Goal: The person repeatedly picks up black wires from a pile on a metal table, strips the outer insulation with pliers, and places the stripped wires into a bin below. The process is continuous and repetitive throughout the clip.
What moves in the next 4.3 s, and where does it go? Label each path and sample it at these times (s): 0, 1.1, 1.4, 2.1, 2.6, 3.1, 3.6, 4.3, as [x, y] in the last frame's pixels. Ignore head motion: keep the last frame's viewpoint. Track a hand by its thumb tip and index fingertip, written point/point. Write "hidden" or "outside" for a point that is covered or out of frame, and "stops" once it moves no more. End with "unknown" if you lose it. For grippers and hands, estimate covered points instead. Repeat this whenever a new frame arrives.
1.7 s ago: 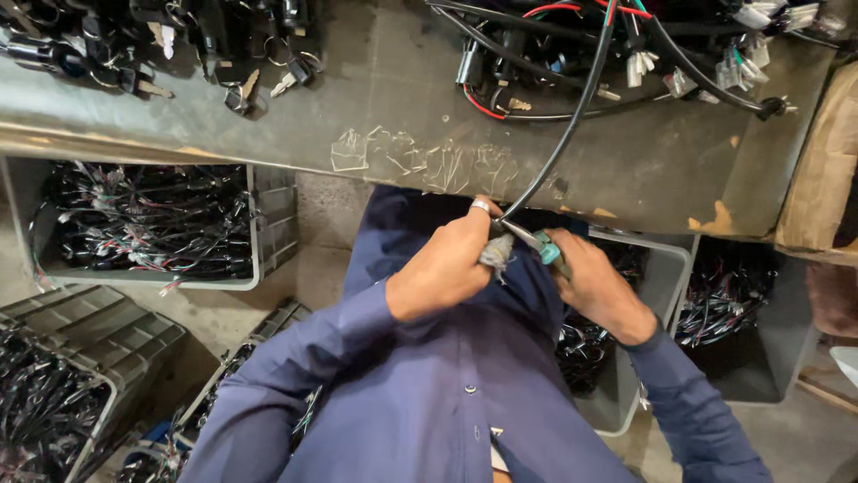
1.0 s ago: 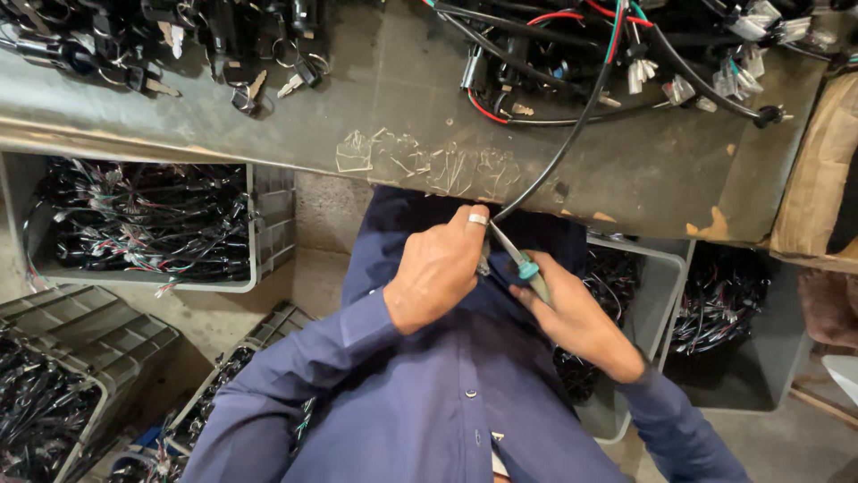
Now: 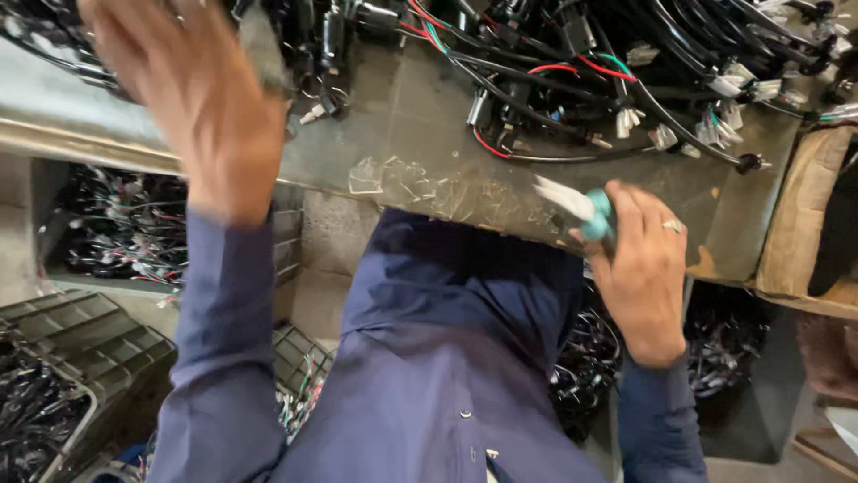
teal-handled needle-nose pliers: [595, 215] [659, 168] stops
ignition switch with black cable: hidden [760, 35] [656, 75] [589, 287] [644, 236] [632, 232] [602, 266] [615, 205]
left hand: [267, 60]/outside [632, 101]/[678, 39] [621, 182]/[633, 159] [540, 300]/[551, 281] [536, 288]/[538, 277] [523, 262]/[540, 217] [518, 286]/[532, 251] [520, 248]/[525, 218]
right hand: [583, 242]/[609, 203] [850, 62]/outside [817, 163]/[838, 145] [799, 297]/[706, 312] outside/[853, 136] [573, 252]/[581, 231] [529, 267]/[539, 260] [512, 274]/[513, 244]

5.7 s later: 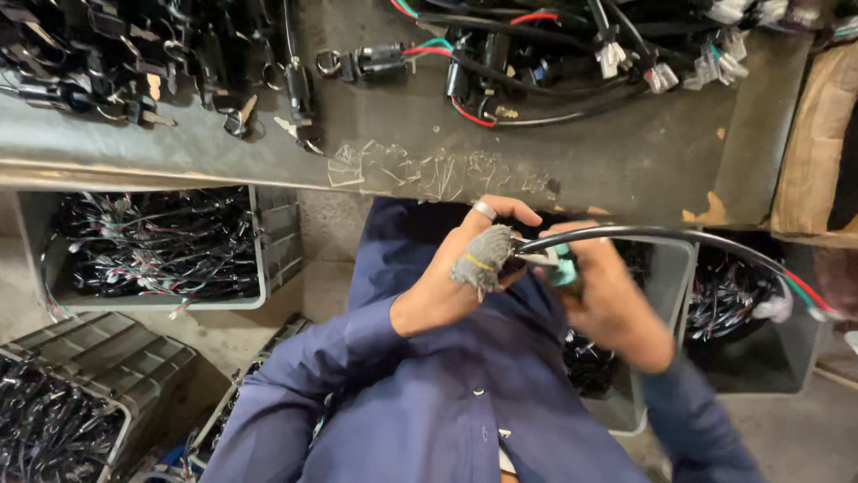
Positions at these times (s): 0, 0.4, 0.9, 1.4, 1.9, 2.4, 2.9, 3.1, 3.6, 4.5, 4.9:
teal-handled needle-nose pliers: [559, 263] [563, 254] [536, 261] [526, 260] [523, 258] [521, 270] [526, 258] [580, 206] [643, 104] stops
ignition switch with black cable: [637, 232] [561, 181] [564, 152] [556, 152] [553, 152] [580, 200] [488, 155] hidden hidden hidden hidden
ignition switch with black cable: [480, 71] [480, 71] [480, 71] [480, 71] [480, 71] [480, 71] [480, 71] [480, 71] [479, 149] [631, 246] [601, 247]
left hand: [528, 256]/[532, 216] [501, 258]/[513, 217] [502, 252]/[495, 236] [470, 253]/[474, 212] [477, 251]/[479, 213] [516, 292]/[533, 243] [462, 238]/[447, 190] [253, 73]/outside [441, 176]/[450, 143] [532, 287]/[540, 268] [515, 234]/[528, 238]
right hand: [553, 279]/[551, 240] [573, 283]/[565, 231] [558, 282]/[539, 242] [536, 271]/[537, 250] [524, 280]/[524, 252] [511, 273]/[502, 248] [520, 269]/[529, 250] [556, 220]/[581, 184] [589, 176]/[580, 141] outside/[758, 171] [725, 180]/[678, 230]

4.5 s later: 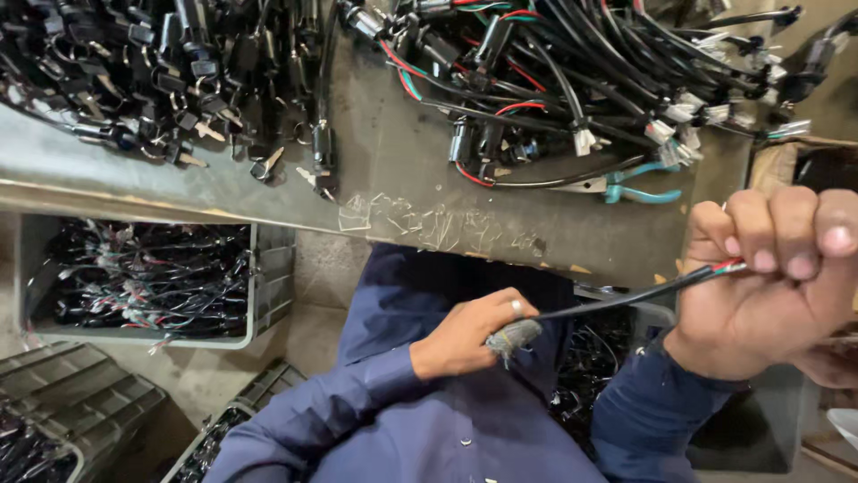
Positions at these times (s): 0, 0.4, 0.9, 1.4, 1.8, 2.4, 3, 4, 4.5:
ignition switch with black cable: [623, 299] [597, 299] [616, 293] [657, 263] [580, 250] [663, 268] [611, 281] [597, 216] [596, 248]
left hand: [532, 333]/[540, 316] [519, 284]/[530, 287] [543, 331]/[547, 299] [528, 309]/[529, 307] [507, 308]/[499, 300] [547, 325]/[548, 323] [527, 298]/[535, 262] [511, 262]/[513, 244] [538, 301]/[538, 267]
right hand: [803, 211]/[726, 242] [701, 245]/[664, 286] outside/[771, 280] outside/[806, 184] [661, 228]/[631, 245] outside/[800, 198] [568, 288]/[577, 273] [549, 290]/[539, 260] [537, 313]/[530, 287]

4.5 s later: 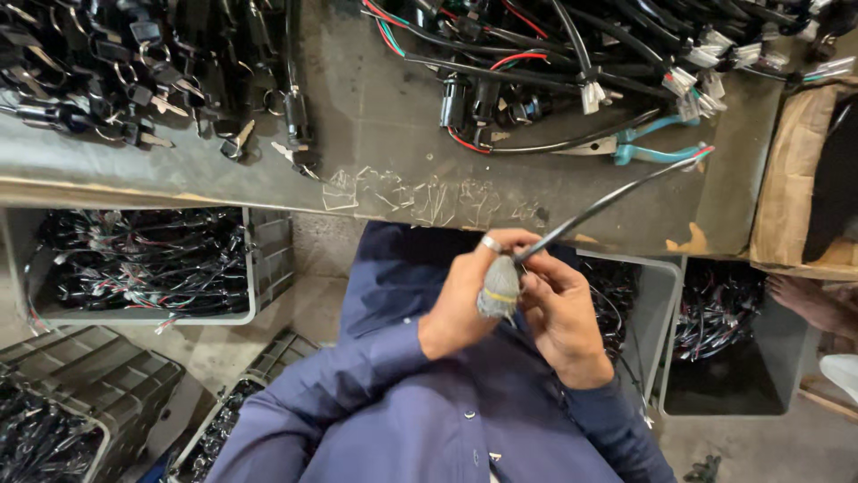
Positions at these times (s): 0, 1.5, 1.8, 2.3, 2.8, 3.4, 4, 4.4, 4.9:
teal-handled needle-nose pliers: [625, 146] [556, 270] [542, 275] [528, 281] [521, 283] [520, 294] [514, 281] [524, 197] [548, 150]
ignition switch with black cable: [590, 212] [606, 266] [553, 194] [547, 192] [559, 195] [577, 214] [540, 206] hidden hidden
ignition switch with black cable: [509, 150] [509, 150] [509, 150] [509, 150] [509, 150] [509, 150] [509, 150] [509, 150] [548, 220]
left hand: [530, 273]/[528, 236] [520, 297]/[533, 245] [492, 281]/[494, 245] [481, 283]/[478, 254] [457, 277]/[461, 239] [491, 315]/[524, 281] [454, 289]/[460, 253] [401, 153]/[441, 130] [486, 288]/[507, 262]
right hand: [530, 284]/[522, 257] [549, 269]/[541, 246] [550, 302]/[536, 256] [542, 296]/[525, 267] [523, 296]/[527, 273] [490, 303]/[492, 274] [500, 294]/[512, 272] [538, 228]/[545, 183] [699, 143]/[593, 110]

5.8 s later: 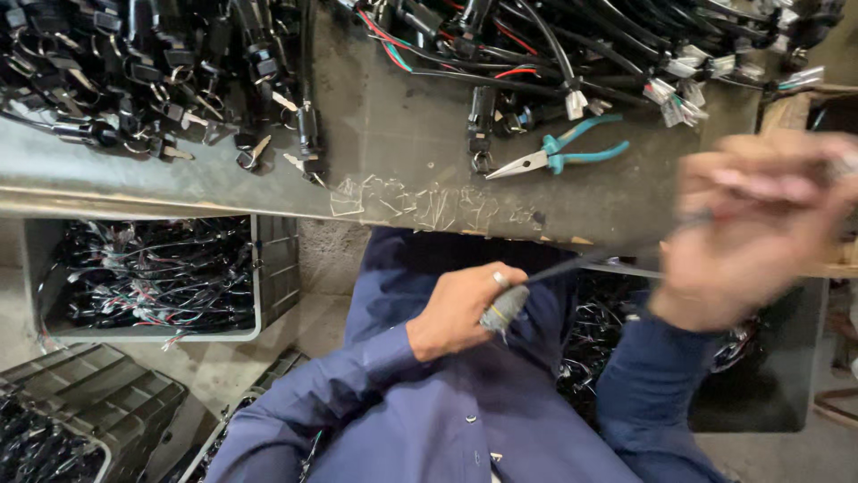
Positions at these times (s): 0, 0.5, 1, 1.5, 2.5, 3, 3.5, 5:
teal-handled needle-nose pliers: [552, 154] [552, 154] [552, 154] [552, 154] [552, 154] [552, 154] [591, 185] [532, 276]
ignition switch with black cable: [597, 255] [616, 240] [620, 238] [620, 265] [565, 198] [618, 247] [581, 158] [537, 179]
left hand: [520, 307]/[524, 288] [525, 294]/[530, 281] [512, 275]/[518, 239] [505, 292]/[512, 248] [497, 251]/[496, 217] [527, 283]/[531, 253] [516, 232]/[525, 201] [489, 274]/[485, 258]
right hand: [709, 172]/[664, 186] [654, 230]/[613, 218] [546, 264]/[547, 245] [532, 267]/[545, 258] [508, 291]/[508, 248] [521, 302]/[518, 285] [567, 203]/[612, 184] [556, 293]/[539, 255]

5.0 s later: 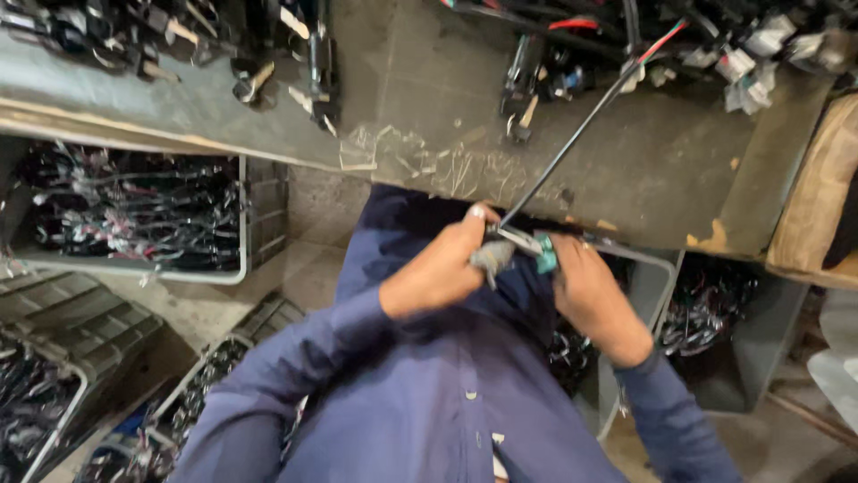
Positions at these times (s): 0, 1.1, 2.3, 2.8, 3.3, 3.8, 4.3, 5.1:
teal-handled needle-nose pliers: [543, 251] [517, 265] [654, 119] stops
ignition switch with black cable: hidden hidden hidden [534, 9] [613, 213] [658, 269] [672, 207] [628, 237]
left hand: [502, 244]/[498, 227] [471, 254]/[482, 212] unknown
right hand: [564, 270]/[553, 229] [505, 281]/[511, 264] [620, 177]/[633, 151] outside outside/[812, 69] [835, 207]/[760, 217] [591, 252]/[570, 229] [550, 231]/[556, 232]

